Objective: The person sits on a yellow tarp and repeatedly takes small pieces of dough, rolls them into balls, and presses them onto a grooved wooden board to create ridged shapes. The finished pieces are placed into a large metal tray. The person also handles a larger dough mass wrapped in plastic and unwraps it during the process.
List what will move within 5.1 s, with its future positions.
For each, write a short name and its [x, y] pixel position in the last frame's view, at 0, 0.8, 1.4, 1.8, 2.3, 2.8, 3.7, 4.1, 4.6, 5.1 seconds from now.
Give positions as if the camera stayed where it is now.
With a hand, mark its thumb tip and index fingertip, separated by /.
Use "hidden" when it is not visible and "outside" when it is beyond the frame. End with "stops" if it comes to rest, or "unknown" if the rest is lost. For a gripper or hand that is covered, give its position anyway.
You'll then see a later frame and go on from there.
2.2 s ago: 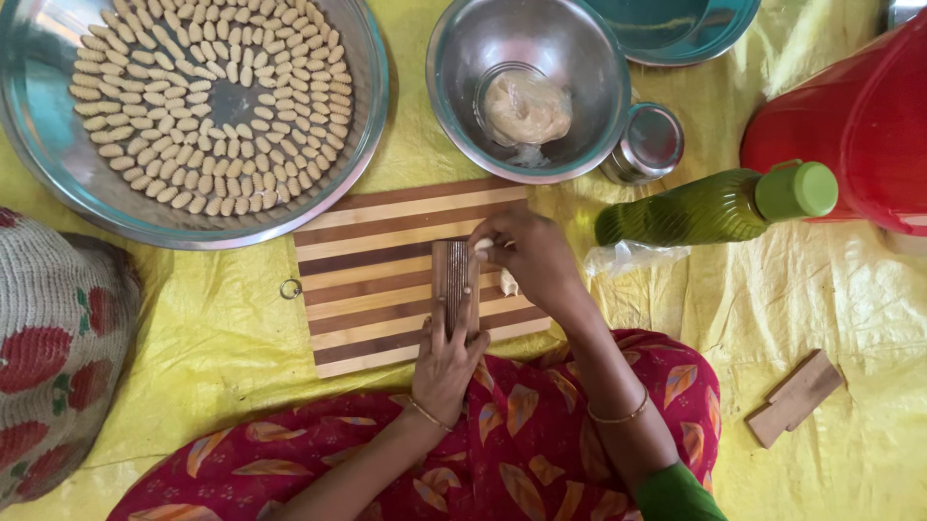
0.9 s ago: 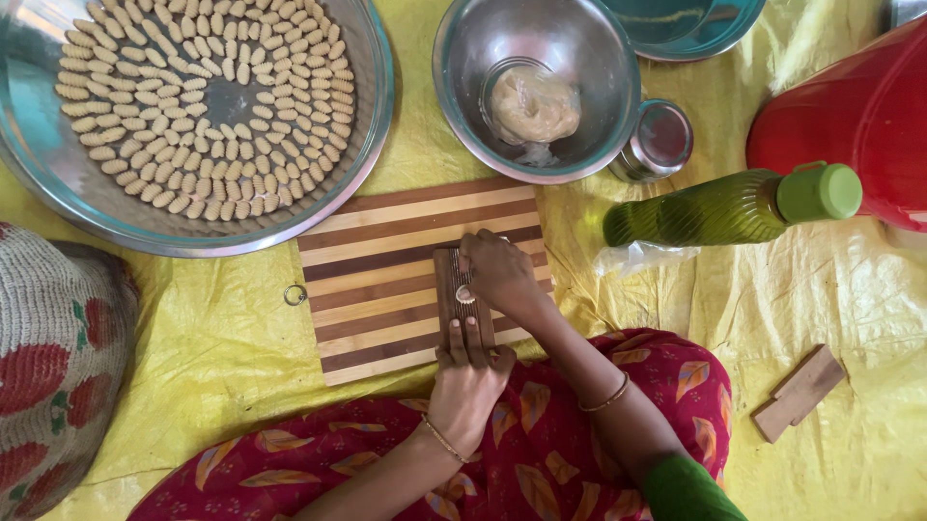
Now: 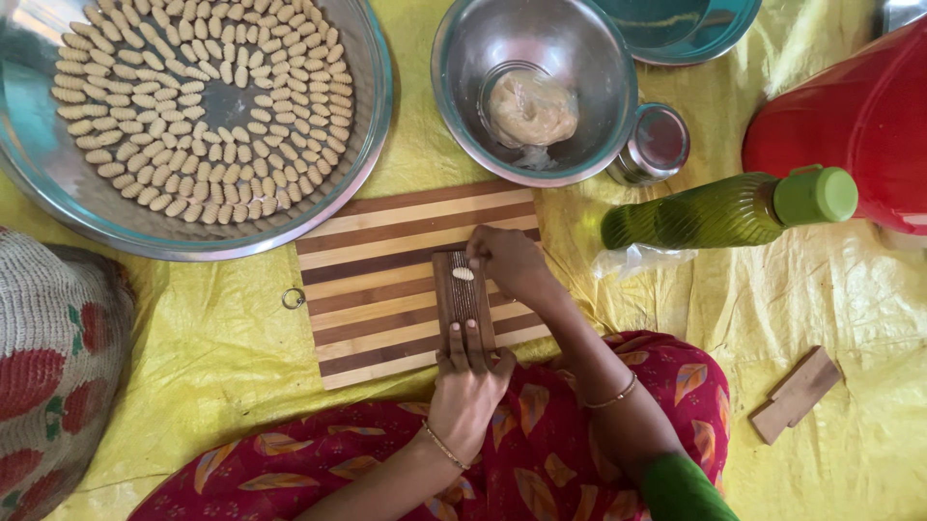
grooved wooden board: [463, 308] [465, 312] [467, 318] [464, 321] [453, 328] [469, 322] [487, 367] stops
small dough piece: [462, 274] [465, 267] [415, 194] [289, 96] [282, 98] hidden hidden hidden hidden hidden
small lump of dough: [516, 296] [516, 296] [516, 296] [516, 296] [516, 296] [516, 296] [514, 324] [477, 381] [481, 375] [471, 379]
left hand: [482, 360]/[494, 348] [482, 373]/[491, 355] [518, 385]/[516, 369] [511, 359]/[512, 343] [515, 359]/[521, 349] [505, 347]/[509, 332] [484, 353]/[479, 336] [466, 349]/[465, 337] [475, 350]/[478, 337] [460, 334]/[459, 338]
right hand: [473, 262]/[472, 254] [467, 266]/[470, 259] [424, 181]/[425, 179] [292, 95]/[290, 83] [291, 88]/[287, 85] [442, 217]/[445, 209] [512, 309]/[517, 304] [486, 364]/[488, 355] [494, 336]/[485, 336] [492, 344]/[476, 344]

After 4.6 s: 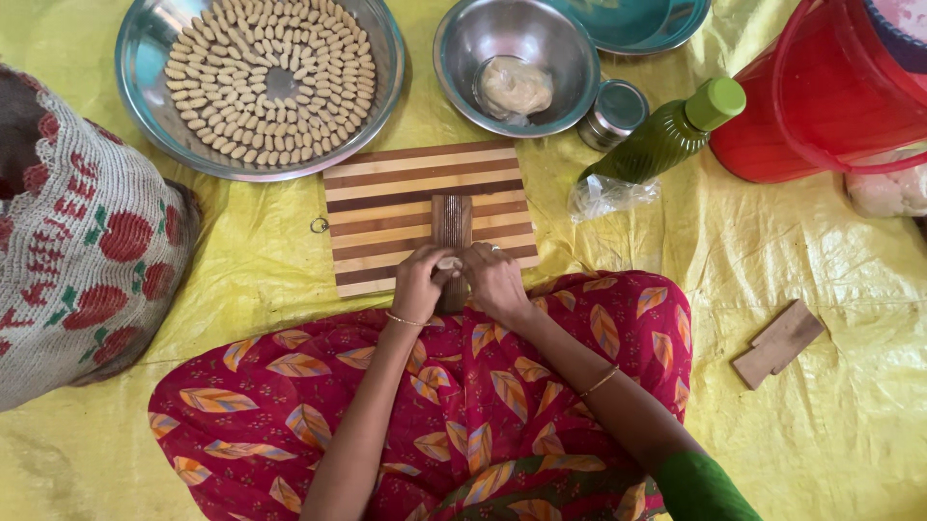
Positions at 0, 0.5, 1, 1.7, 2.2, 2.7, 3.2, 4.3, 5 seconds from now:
small lump of dough: [449, 263] [442, 267] [435, 257] [421, 257] [402, 226] [406, 225] [406, 225] [406, 225] hidden
left hand: [454, 266]/[455, 254] [443, 258]/[444, 266] [440, 259]/[441, 259] [431, 262]/[428, 254] [400, 241]/[394, 226] [420, 240]/[427, 237] [433, 241]/[427, 198] [345, 275]/[377, 215] [341, 250]/[389, 209]
right hand: [471, 258]/[464, 260] [467, 261]/[454, 258] [461, 254]/[455, 252] [456, 259]/[445, 259] [492, 235]/[484, 228] [478, 245]/[463, 243] [436, 233]/[443, 189] [334, 297]/[338, 232] [412, 307]/[377, 292]

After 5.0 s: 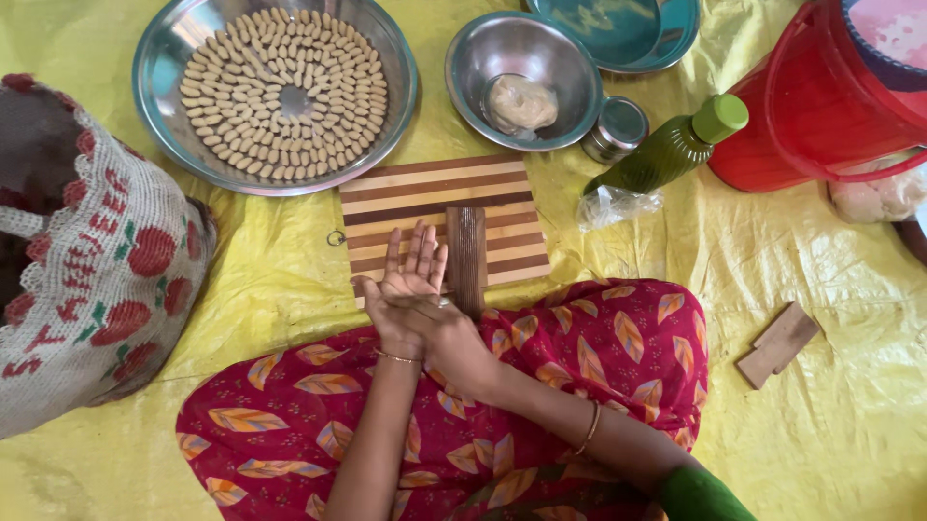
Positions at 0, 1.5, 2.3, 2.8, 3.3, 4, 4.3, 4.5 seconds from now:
small lump of dough: hidden [432, 262] [416, 282] [443, 271] [438, 273] [405, 250] stops
left hand: [356, 267]/[403, 226] [435, 270]/[426, 255] [423, 283]/[414, 270] [445, 274]/[444, 266] [445, 281]/[445, 270] [408, 251]/[403, 240] [418, 265]/[412, 245] [451, 327]/[459, 273]
right hand: [430, 322]/[397, 309] [480, 272]/[474, 264] [477, 268]/[469, 260] [458, 284]/[453, 265] [459, 281]/[457, 281] [475, 264]/[470, 263] [482, 268]/[475, 262] [484, 264]/[476, 260]

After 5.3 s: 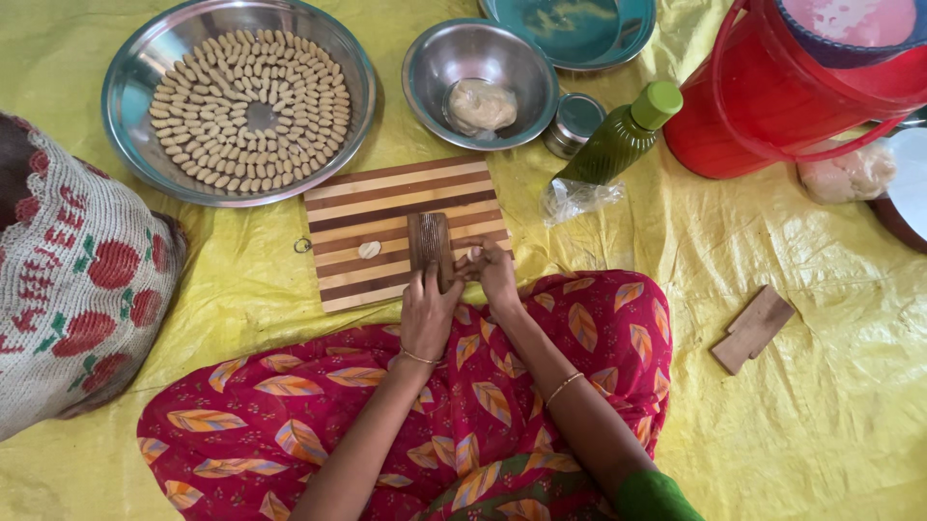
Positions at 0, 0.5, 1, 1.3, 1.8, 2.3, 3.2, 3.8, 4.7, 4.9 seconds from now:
small dough piece: [474, 253] [457, 250] [433, 252] [432, 253] [429, 233] [432, 226] [275, 143] hidden hidden hidden
left hand: [447, 290]/[457, 279] [448, 293]/[453, 270] [451, 297]/[453, 266] [454, 297]/[452, 265] [451, 302]/[452, 263] [446, 298]/[456, 272] [455, 256]/[444, 251] [404, 254]/[397, 242] [444, 287]/[441, 269] [444, 291]/[446, 284]
right hand: [481, 256]/[462, 250] [455, 250]/[452, 246] [431, 258]/[431, 251] [429, 260]/[434, 245] [428, 226]/[436, 217] [438, 228]/[434, 222] [277, 136]/[274, 133] [322, 145]/[330, 140] [445, 291]/[439, 278] [452, 291]/[448, 286]

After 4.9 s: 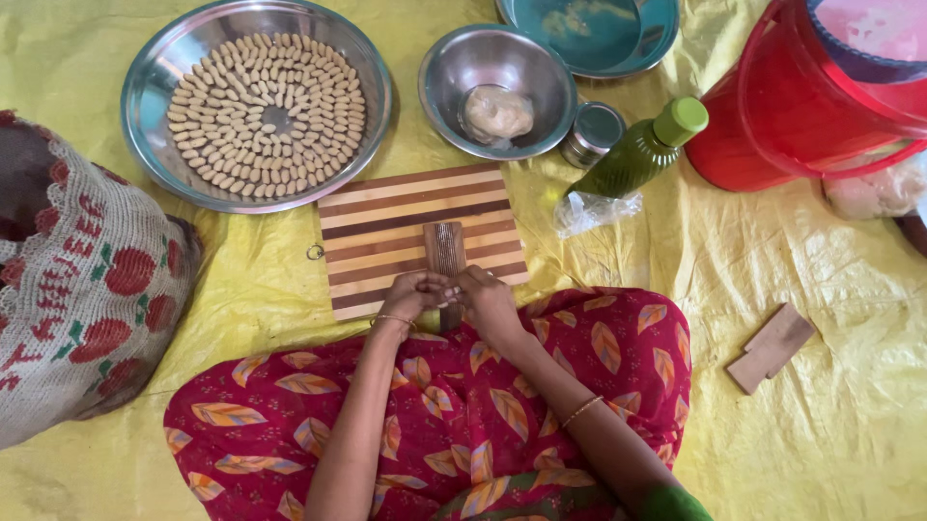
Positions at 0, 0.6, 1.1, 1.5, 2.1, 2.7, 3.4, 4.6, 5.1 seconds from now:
small lump of dough: hidden [445, 288] [388, 264] [372, 258] stops
small dough piece: hidden hidden [482, 255] [472, 263] [475, 253] [442, 271] [449, 275] [445, 271] [457, 264]
left hand: [449, 294]/[451, 287] [445, 291]/[448, 279] [397, 268]/[390, 251] [375, 259]/[372, 250] [366, 257]/[368, 248] [440, 270]/[439, 262] [447, 275]/[449, 267] [440, 272]/[424, 254] [448, 317]/[456, 281]
right hand: [458, 295]/[453, 290] [454, 291]/[452, 281] [489, 253]/[477, 247] [472, 259]/[468, 264] [475, 252]/[466, 270] [451, 274]/[446, 267] [453, 270]/[454, 264] [446, 274]/[440, 266] [460, 264]/[463, 269]

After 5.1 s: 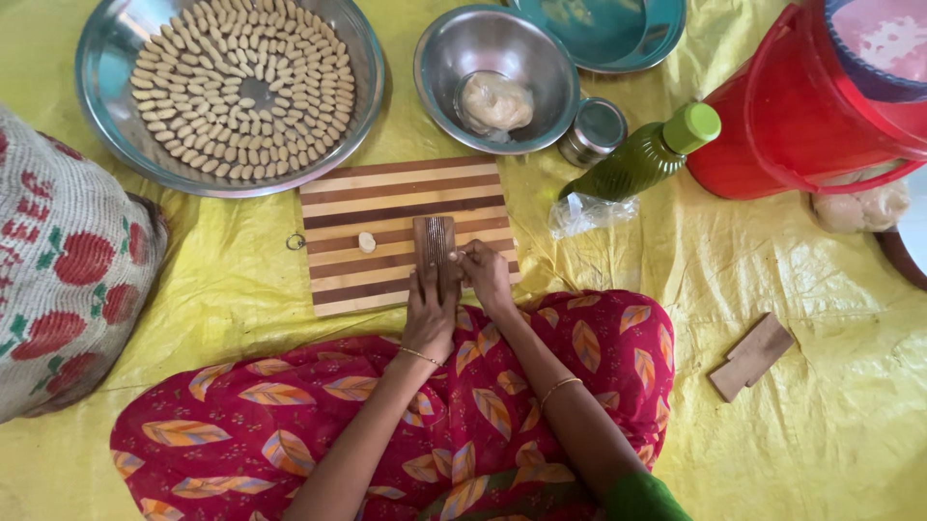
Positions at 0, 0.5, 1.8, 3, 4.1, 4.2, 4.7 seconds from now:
small dough piece: [453, 256] [467, 265] [454, 260] [443, 236] [348, 146] [315, 130] [300, 135]
left hand: [442, 310]/[452, 274] [452, 309]/[464, 298] [455, 304]/[458, 280] [447, 298]/[458, 284] [226, 195]/[218, 191] [223, 201]/[218, 199] [226, 205]/[222, 202]
right hand: [457, 256]/[459, 261] [466, 260]/[473, 258] [451, 263]/[452, 253] [448, 219]/[449, 215] [353, 143]/[352, 135] [324, 129]/[321, 121] [306, 128]/[295, 125]

